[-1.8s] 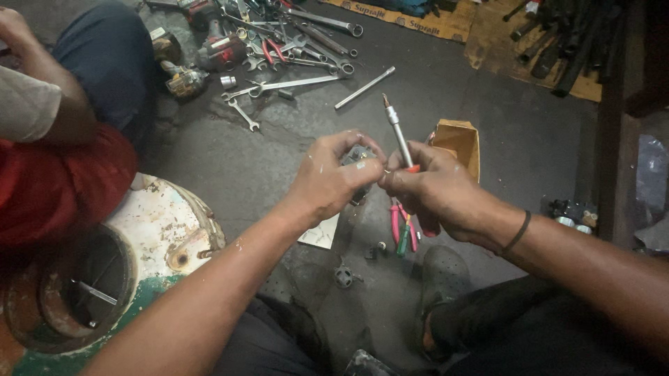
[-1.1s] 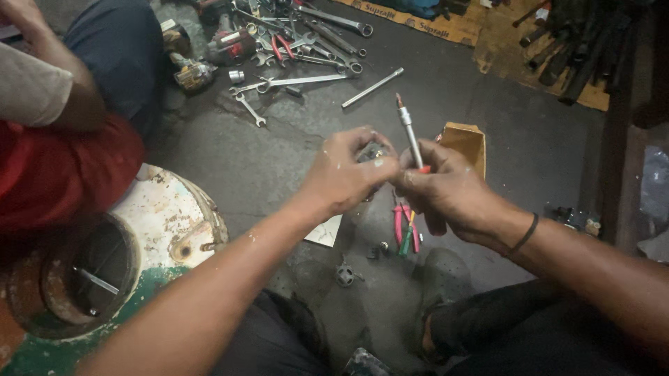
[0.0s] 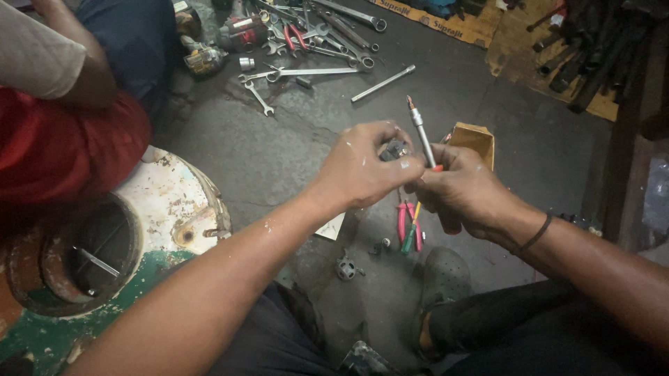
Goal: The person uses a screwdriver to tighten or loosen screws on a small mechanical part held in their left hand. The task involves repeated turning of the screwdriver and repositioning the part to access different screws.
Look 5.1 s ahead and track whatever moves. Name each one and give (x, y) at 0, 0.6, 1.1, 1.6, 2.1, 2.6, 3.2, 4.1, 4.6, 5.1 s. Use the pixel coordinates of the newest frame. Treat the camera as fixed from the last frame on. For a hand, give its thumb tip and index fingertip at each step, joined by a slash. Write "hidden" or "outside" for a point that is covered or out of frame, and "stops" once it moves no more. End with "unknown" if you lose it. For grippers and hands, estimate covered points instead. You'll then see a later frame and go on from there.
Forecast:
screwdriver with red and black handle: (435, 166) (428, 158) (430, 173) (358, 217) (422, 151) (454, 160) (434, 172) (440, 165) (430, 172) (430, 176)
small black mechanical part: (393, 153) (386, 150) (376, 129) (390, 106) (377, 104) (336, 125) (335, 118) (330, 120) (344, 119) (345, 125)
left hand: (415, 161)/(407, 156) (410, 160)/(396, 146) (404, 140)/(384, 130) (412, 116)/(382, 81) (402, 105)/(363, 71) (331, 87)/(344, 93) (323, 88)/(342, 92) (333, 89)/(333, 93) (360, 102)/(349, 107) (361, 111)/(359, 109)
right hand: (407, 171)/(408, 170) (413, 163)/(415, 173) (408, 180)/(409, 187) (329, 215)/(347, 214) (395, 155)/(403, 160) (447, 186)/(441, 146) (427, 192)/(413, 154) (437, 186)/(424, 150) (425, 193)/(410, 155) (423, 199)/(410, 164)

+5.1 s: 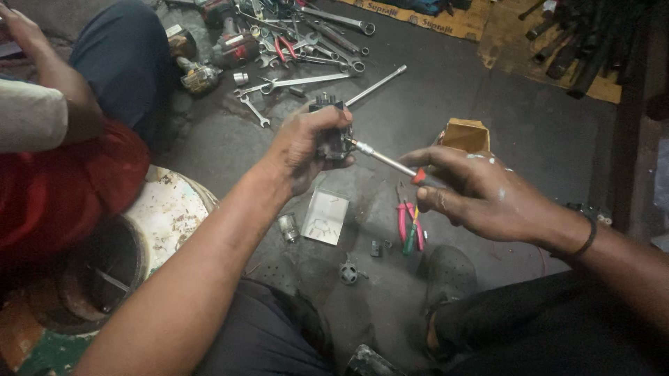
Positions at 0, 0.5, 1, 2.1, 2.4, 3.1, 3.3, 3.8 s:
screwdriver with red and black handle: (420, 176) (419, 180) (421, 179) (431, 192) (423, 185) (431, 175) (428, 180) (417, 181)
small black mechanical part: (332, 132) (332, 135) (332, 134) (338, 138) (343, 150) (334, 143) (331, 147) (338, 160)
left hand: (346, 118)/(345, 115) (344, 120)/(344, 116) (345, 121)/(345, 116) (353, 137)/(350, 117) (363, 144)/(356, 132) (347, 133)/(344, 122) (345, 135)/(341, 125) (351, 150)/(348, 142)
right hand: (414, 200)/(401, 166) (413, 199)/(401, 169) (414, 199)/(402, 169) (441, 183)/(401, 176) (431, 201)/(407, 174) (452, 168)/(441, 188) (446, 183)/(426, 182) (434, 203)/(418, 173)

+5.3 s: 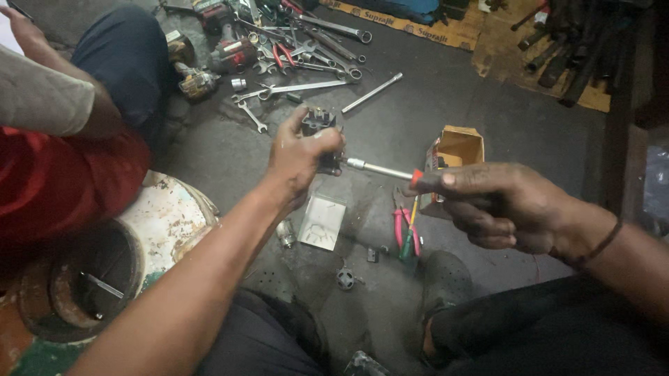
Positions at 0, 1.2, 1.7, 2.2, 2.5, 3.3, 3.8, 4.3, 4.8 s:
screwdriver with red and black handle: (421, 181) (411, 187) (420, 169) (416, 182) (423, 192) (430, 206) (428, 190) (429, 169) (425, 188)
small black mechanical part: (323, 141) (310, 135) (309, 129) (302, 123) (317, 145) (318, 159) (311, 147) (309, 134) (315, 146)
left hand: (339, 134)/(332, 118) (322, 132)/(318, 114) (325, 122)/(322, 109) (326, 129)/(313, 109) (347, 166)/(330, 123) (345, 177)/(327, 138) (339, 161)/(321, 131) (331, 129)/(321, 116) (332, 138)/(323, 125)
right hand: (450, 172)/(421, 192) (428, 200)/(409, 186) (450, 179)/(428, 158) (459, 178)/(415, 194) (450, 209)/(420, 193) (455, 202)/(440, 225) (433, 211)/(434, 185) (468, 170)/(427, 175) (437, 212)/(419, 176)

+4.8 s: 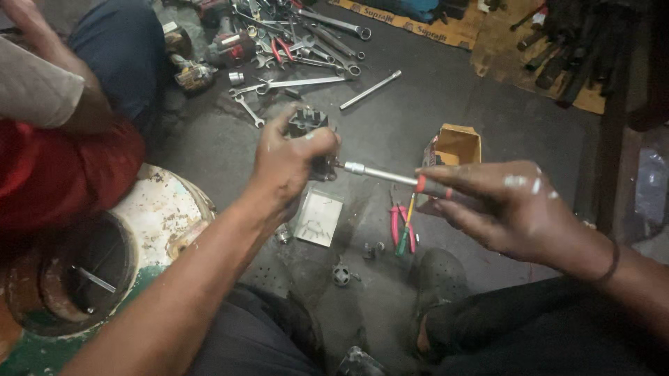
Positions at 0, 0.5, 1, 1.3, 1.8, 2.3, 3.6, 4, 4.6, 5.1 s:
screwdriver with red and black handle: (423, 185) (423, 170) (416, 194) (417, 171) (418, 179) (423, 158) (422, 179) (422, 173) (423, 169) (425, 158)
small black mechanical part: (314, 141) (312, 136) (309, 154) (303, 129) (305, 134) (304, 126) (313, 144) (311, 137) (310, 138) (308, 130)
left hand: (331, 133)/(322, 120) (327, 126)/(321, 118) (324, 145)/(320, 135) (316, 119)/(313, 110) (325, 126)/(315, 116) (317, 113)/(311, 104) (327, 139)/(320, 126) (324, 127)/(319, 116) (324, 130)/(319, 121) (324, 121)/(317, 109)
right hand: (434, 209)/(417, 173) (458, 160)/(427, 180) (433, 218)/(426, 189) (466, 156)/(434, 173) (439, 189)/(420, 173) (473, 154)/(435, 143) (441, 204)/(424, 173) (452, 187)/(432, 151) (453, 197)/(432, 161) (481, 140)/(439, 147)

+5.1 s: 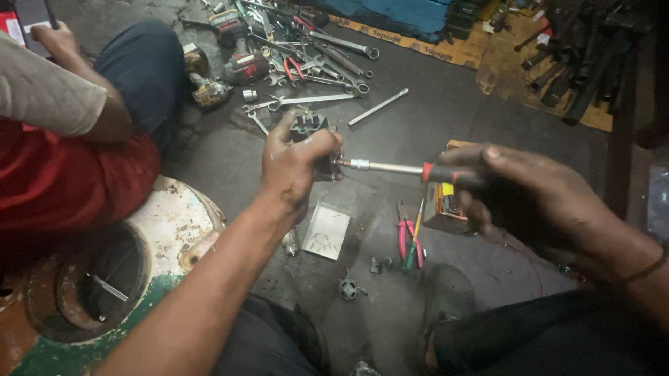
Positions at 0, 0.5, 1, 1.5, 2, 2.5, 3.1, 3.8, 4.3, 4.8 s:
small black mechanical part: (318, 145) (313, 147) (314, 147) (319, 157) (319, 162) (320, 157) (320, 161) stops
left hand: (333, 136)/(327, 125) (328, 136)/(321, 127) (331, 139)/(322, 126) (330, 144)/(326, 136) (331, 153)/(327, 143) (333, 143)/(328, 135) (331, 148)/(329, 144) stops
right hand: (486, 156)/(444, 162) (463, 203)/(444, 175) (471, 171)/(437, 178) (463, 189)/(451, 151) (471, 188)/(462, 178) (477, 160)/(456, 164) (470, 187)/(464, 160) (479, 179)/(485, 138) (483, 178)/(489, 136) (478, 171)/(482, 138)

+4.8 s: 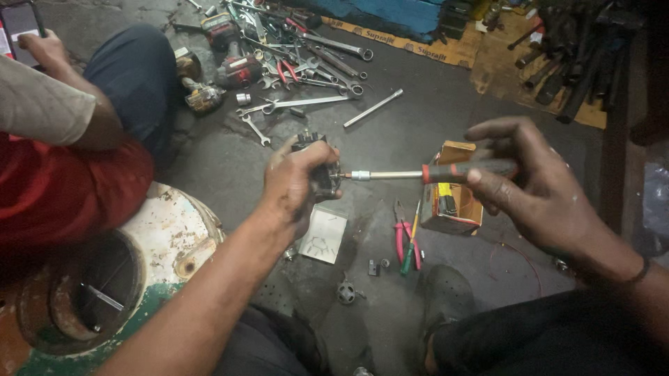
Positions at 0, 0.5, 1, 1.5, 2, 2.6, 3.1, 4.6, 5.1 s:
screwdriver with red and black handle: (430, 174) (430, 174) (432, 180) (434, 193) (453, 191) (446, 196) (442, 196) (427, 197) (433, 194)
small black mechanical part: (319, 166) (319, 166) (322, 165) (321, 162) (362, 179) (388, 179) (391, 180) (383, 182) (372, 183)
left hand: (328, 154)/(325, 144) (326, 152)/(325, 143) (335, 154)/(327, 139) (331, 146)/(327, 138) (379, 167)/(371, 162) (408, 171)/(397, 163) (408, 175)/(377, 161) (403, 177)/(385, 170) (390, 171)/(378, 164)
right hand: (474, 174)/(477, 140) (466, 190)/(467, 144) (466, 189)/(455, 173) (463, 188)/(442, 196) (432, 177)/(430, 197) (409, 196)/(419, 207) (405, 199)/(416, 202) (401, 200)/(409, 214) (401, 205)/(413, 201)

